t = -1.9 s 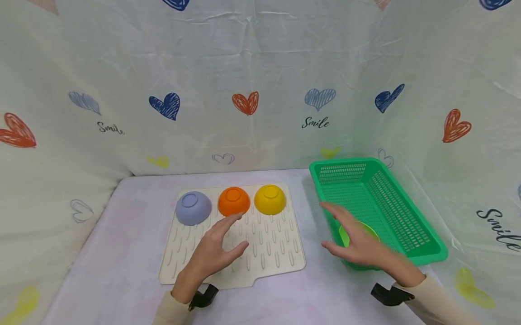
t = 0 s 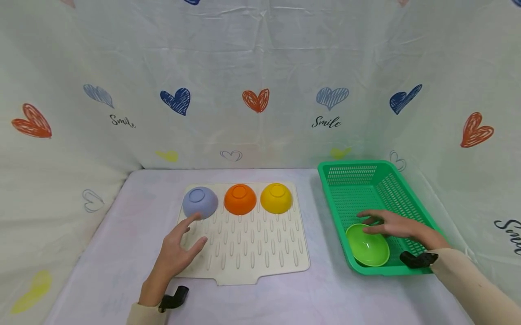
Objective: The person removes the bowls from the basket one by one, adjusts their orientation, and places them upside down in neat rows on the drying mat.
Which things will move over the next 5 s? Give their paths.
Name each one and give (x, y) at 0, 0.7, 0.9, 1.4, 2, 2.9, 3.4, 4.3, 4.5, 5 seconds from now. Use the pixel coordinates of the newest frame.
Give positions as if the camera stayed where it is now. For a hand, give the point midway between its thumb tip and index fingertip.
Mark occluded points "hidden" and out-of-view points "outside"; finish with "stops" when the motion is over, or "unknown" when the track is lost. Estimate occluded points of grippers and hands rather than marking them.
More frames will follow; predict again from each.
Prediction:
light green plastic bowl: (368, 246) (367, 245) (367, 245) (367, 244) (370, 223) (338, 208) (315, 206) (275, 210) (272, 213) (265, 217)
left hand: (198, 228) (177, 226) (171, 226) (166, 228) (161, 239) (166, 240) (169, 236) (239, 217) (248, 216) (253, 214)
right hand: (360, 226) (359, 230) (360, 231) (363, 227) (375, 210) (348, 196) (326, 194) (287, 197) (281, 198) (274, 203)

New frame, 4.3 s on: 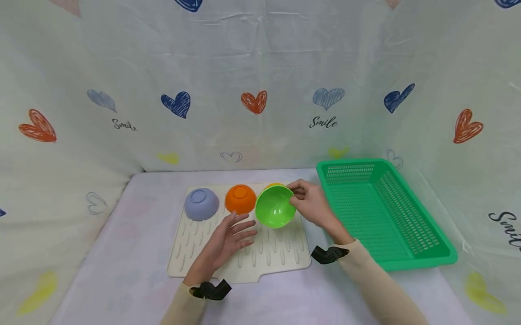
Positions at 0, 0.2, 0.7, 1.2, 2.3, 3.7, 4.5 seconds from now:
light green plastic bowl: (275, 207) (272, 210) (266, 214) (262, 216) (255, 214) (224, 234) (205, 237)
left hand: (240, 216) (249, 215) (254, 212) (252, 209) (248, 214) (215, 237) (196, 240)
right hand: (286, 195) (281, 196) (274, 201) (271, 204) (260, 205) (224, 233) (203, 238)

